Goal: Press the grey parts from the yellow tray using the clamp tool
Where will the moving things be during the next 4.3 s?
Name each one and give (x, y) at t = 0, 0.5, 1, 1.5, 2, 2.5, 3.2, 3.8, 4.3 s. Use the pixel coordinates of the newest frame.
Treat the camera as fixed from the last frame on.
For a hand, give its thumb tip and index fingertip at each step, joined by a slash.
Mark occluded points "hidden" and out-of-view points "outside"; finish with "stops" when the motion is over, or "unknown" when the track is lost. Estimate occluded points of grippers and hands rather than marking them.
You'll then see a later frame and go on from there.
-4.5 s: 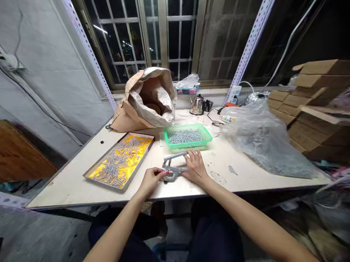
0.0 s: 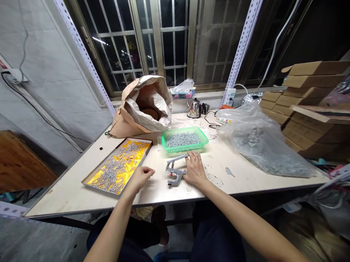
small grey part: hidden hidden hidden (169, 178) (170, 180) (160, 175) (168, 178) (163, 140) hidden
left hand: (157, 170)/(156, 172) (139, 145)/(140, 145) (135, 153)/(136, 153) (171, 180)/(170, 181) (172, 183)/(171, 183) (161, 176)/(162, 175) (171, 179)/(170, 185) (160, 141)/(162, 143) unknown
right hand: (184, 171)/(184, 159) (184, 171)/(183, 160) (184, 171)/(183, 160) (184, 170)/(183, 159) (184, 169)/(185, 158) (180, 171)/(183, 167) (179, 172)/(181, 160) (187, 176)/(188, 162) (184, 175)/(185, 163)

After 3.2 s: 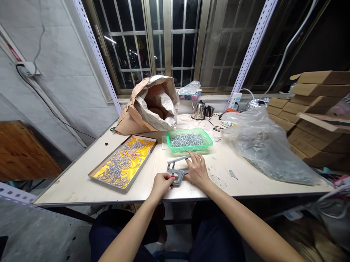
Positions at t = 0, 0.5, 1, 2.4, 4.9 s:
grey metal clamp pliers: (179, 172) (185, 174) (183, 174) (181, 180) (177, 174)
small grey part: (172, 176) (169, 139) hidden hidden hidden
left hand: (175, 177)/(174, 183) (166, 139)/(167, 142) unknown
right hand: (183, 171)/(185, 160) (190, 175)/(192, 162) (188, 175)/(189, 163) (187, 176)/(189, 164) (183, 175)/(186, 163)

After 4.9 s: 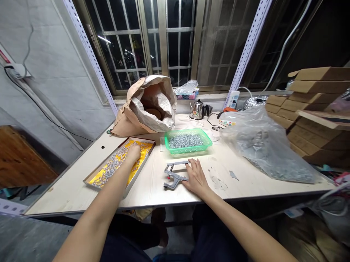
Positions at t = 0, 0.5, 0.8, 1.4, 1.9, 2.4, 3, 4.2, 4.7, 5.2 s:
grey metal clamp pliers: (177, 177) (176, 177) (176, 177) (177, 180) (178, 180) (175, 182) (176, 180) (185, 169) (182, 171) (182, 174)
small grey part: hidden (163, 178) (167, 181) (168, 184) (171, 188) (161, 182) (166, 184) (155, 152) hidden hidden
right hand: (183, 179)/(185, 165) (184, 177)/(185, 163) (184, 177)/(185, 163) (184, 178)/(185, 163) (185, 178)/(185, 163) (183, 178)/(184, 171) (181, 177)/(185, 172) (189, 172)/(193, 162) (187, 174)/(190, 163) (186, 176)/(189, 166)

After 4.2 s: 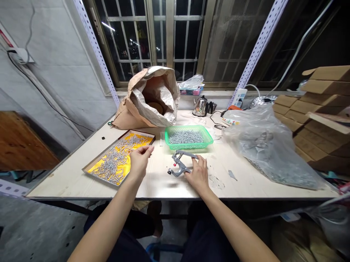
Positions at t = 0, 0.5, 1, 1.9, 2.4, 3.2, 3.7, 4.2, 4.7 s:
grey metal clamp pliers: (183, 165) (180, 167) (179, 170) (177, 170) (176, 172) (177, 175) (176, 177) (176, 173) (171, 171)
small grey part: hidden hidden hidden hidden (168, 175) (169, 179) (168, 183) (153, 172) (163, 176)
left hand: (155, 146)/(153, 147) (147, 140)/(147, 140) unknown
right hand: (186, 169)/(191, 158) (185, 171)/(188, 160) (183, 172)/(187, 162) (183, 170)/(186, 160) (186, 169)/(186, 157) (187, 171)/(187, 155) (184, 170)/(183, 162) (181, 173)/(183, 173) (175, 167)/(178, 159)

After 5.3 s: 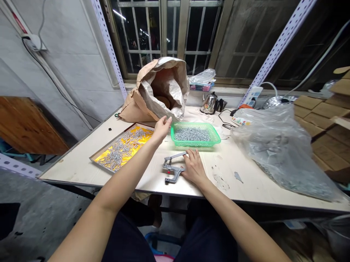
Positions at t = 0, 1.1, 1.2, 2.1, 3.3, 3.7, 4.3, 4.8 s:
small grey part: hidden (155, 159) (157, 165) (167, 172) (167, 173) (167, 170) (166, 117) hidden
left hand: (170, 122)/(169, 121) (156, 158)/(156, 158) (159, 163)/(157, 164) (168, 172)/(163, 163) (169, 173)/(170, 175) (169, 171)/(169, 173) (164, 120)/(164, 119) (154, 136)/(155, 135)

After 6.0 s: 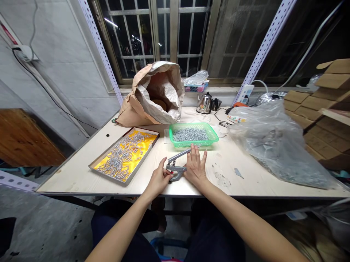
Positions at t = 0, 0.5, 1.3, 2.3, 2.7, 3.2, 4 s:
small grey part: (171, 173) (158, 168) (159, 146) hidden hidden hidden hidden
small grey part: hidden hidden hidden hidden (160, 162) (169, 170) (164, 167)
left hand: (172, 175)/(166, 157) (158, 167)/(153, 161) (163, 144)/(163, 146) (153, 136)/(152, 136) (162, 162)/(160, 162) (171, 171)/(161, 155) (165, 168)/(165, 161)
right hand: (186, 165)/(187, 151) (180, 166)/(185, 167) (184, 166)/(185, 154) (184, 165)/(185, 155) (184, 165)/(185, 154) stops

